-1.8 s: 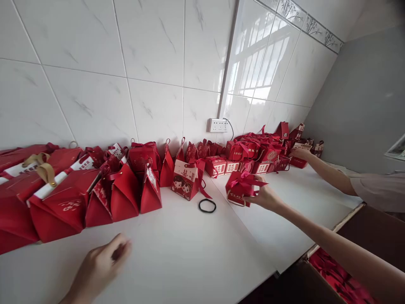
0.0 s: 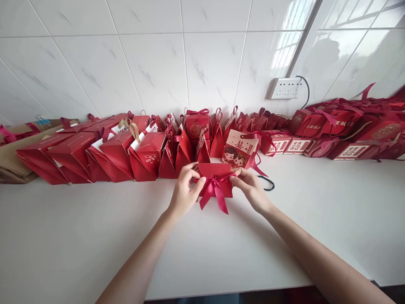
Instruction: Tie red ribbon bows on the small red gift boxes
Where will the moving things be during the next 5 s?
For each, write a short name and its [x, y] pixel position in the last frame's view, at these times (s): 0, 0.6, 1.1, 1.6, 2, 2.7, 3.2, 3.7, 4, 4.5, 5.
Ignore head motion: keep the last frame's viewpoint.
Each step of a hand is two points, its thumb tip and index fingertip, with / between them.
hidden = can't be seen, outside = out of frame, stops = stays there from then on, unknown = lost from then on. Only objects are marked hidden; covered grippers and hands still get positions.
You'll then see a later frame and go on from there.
red gift box with ribbon and gold emblem: [215, 182] [218, 179] [217, 179] [217, 180] [217, 180] [219, 183] [221, 184] [219, 184] [219, 183] [218, 183] [219, 191]
left hand: [203, 178]/[199, 184] [206, 178]/[195, 190] [205, 178]/[194, 190] [203, 177]/[196, 188] [203, 177]/[196, 188] [205, 179]/[197, 190] [207, 183]/[198, 193] [206, 179]/[199, 190] [206, 180]/[198, 191] [200, 178]/[197, 168] [220, 207]/[212, 171]
right hand: [230, 175]/[234, 182] [230, 174]/[235, 186] [232, 172]/[239, 185] [232, 172]/[239, 184] [231, 175]/[237, 177] [225, 201]/[228, 159] [225, 200]/[230, 160] [225, 198]/[228, 163] [226, 197]/[229, 161] [223, 201]/[226, 162] [230, 187]/[226, 167]

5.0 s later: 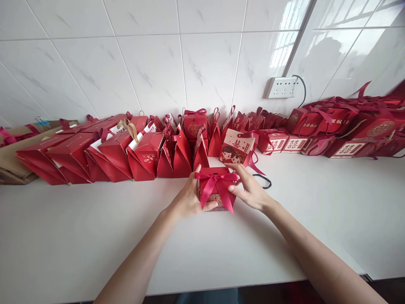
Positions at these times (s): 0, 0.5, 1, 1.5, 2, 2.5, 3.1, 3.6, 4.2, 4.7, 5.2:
left hand: [218, 205]/[209, 170] [219, 208]/[215, 175] [221, 212]/[211, 172] [218, 207]/[212, 172] [217, 206]/[215, 176] [215, 207]/[213, 176] [212, 205]/[201, 167] [204, 183]/[201, 181] [198, 177]/[193, 185] [202, 181]/[194, 190] [199, 186]/[188, 191]
right hand: [226, 185]/[223, 166] [229, 182]/[223, 171] [230, 181]/[225, 171] [232, 178]/[229, 168] [228, 200]/[225, 182] [228, 186]/[221, 187] [281, 148]/[272, 161] [256, 154]/[240, 181] [228, 183]/[241, 191] [236, 174]/[252, 183] [237, 176]/[250, 181]

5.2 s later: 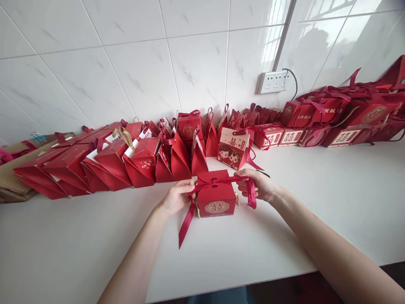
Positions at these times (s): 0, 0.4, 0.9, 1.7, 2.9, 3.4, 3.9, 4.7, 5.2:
left hand: [197, 187]/[187, 193] [200, 189]/[189, 195] [201, 189]/[194, 194] [203, 189]/[199, 199] [202, 184]/[195, 193] stops
right hand: [235, 174]/[248, 178] [235, 175]/[247, 178] [233, 181]/[240, 190] [228, 188]/[236, 195] [230, 176]/[236, 188] [232, 183]/[241, 191] [232, 185]/[241, 191] [231, 185]/[237, 193] [230, 185]/[236, 194]

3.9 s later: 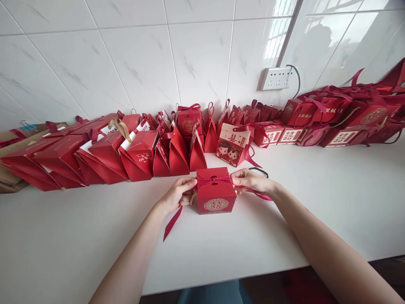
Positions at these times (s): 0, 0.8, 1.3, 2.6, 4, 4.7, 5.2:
red gift box with ribbon and gold emblem: [215, 192] [216, 192] [216, 193] [221, 198] stops
left hand: [201, 181]/[194, 190] [200, 183]/[193, 192] [201, 182]/[194, 191] [191, 178]/[188, 187] [199, 185]/[197, 191] stops
right hand: [231, 181]/[240, 188] [230, 182]/[236, 190] [230, 181]/[235, 190] [231, 174]/[228, 179] [230, 174]/[228, 178] [230, 174]/[229, 181] [231, 174]/[229, 182]

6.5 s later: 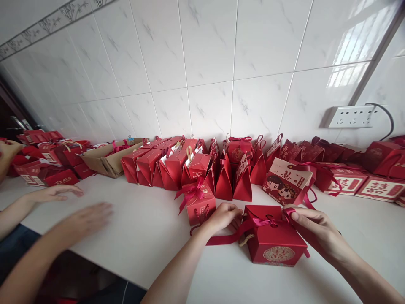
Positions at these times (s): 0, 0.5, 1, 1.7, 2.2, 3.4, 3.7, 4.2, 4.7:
red gift box with ribbon and gold emblem: [275, 237] [274, 236] [275, 236] [275, 235] [273, 232] [283, 242] [284, 241] [284, 243] [275, 242]
left hand: [243, 211]/[242, 220] [242, 211]/[242, 219] [243, 212]/[242, 219] [256, 225]/[245, 228] [251, 213]/[248, 212] [276, 211]/[276, 215] [282, 208]/[282, 213] [285, 204]/[274, 202] [266, 210]/[262, 208]
right hand: [287, 213]/[285, 221] [287, 213]/[282, 221] [288, 214]/[285, 222] [288, 209]/[285, 222] [286, 210]/[276, 215] [277, 210]/[278, 206] [276, 215]/[271, 216] [275, 218]/[268, 221] [275, 215]/[270, 218]

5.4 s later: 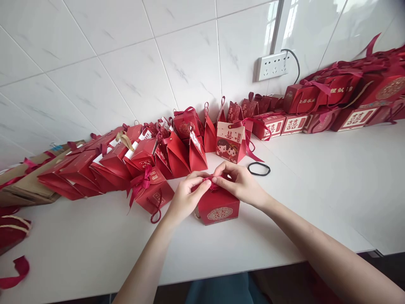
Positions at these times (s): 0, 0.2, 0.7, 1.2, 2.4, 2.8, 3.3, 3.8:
red gift box with ribbon and gold emblem: [217, 201] [217, 202] [214, 217] [183, 266] [180, 270] [180, 267] [182, 265] [183, 263]
left hand: [210, 181]/[216, 185] [211, 182]/[216, 190] [206, 194]/[209, 208] [178, 232]/[181, 256] [158, 265]/[160, 292] [157, 261]/[158, 282] [161, 257]/[155, 287] [162, 256]/[159, 283]
right hand: [211, 179]/[215, 180] [210, 179]/[214, 182] [207, 193]/[208, 195] [195, 255]/[190, 261] [204, 242]/[207, 247] [183, 263]/[208, 273] [196, 253]/[215, 261] [191, 252]/[212, 264]

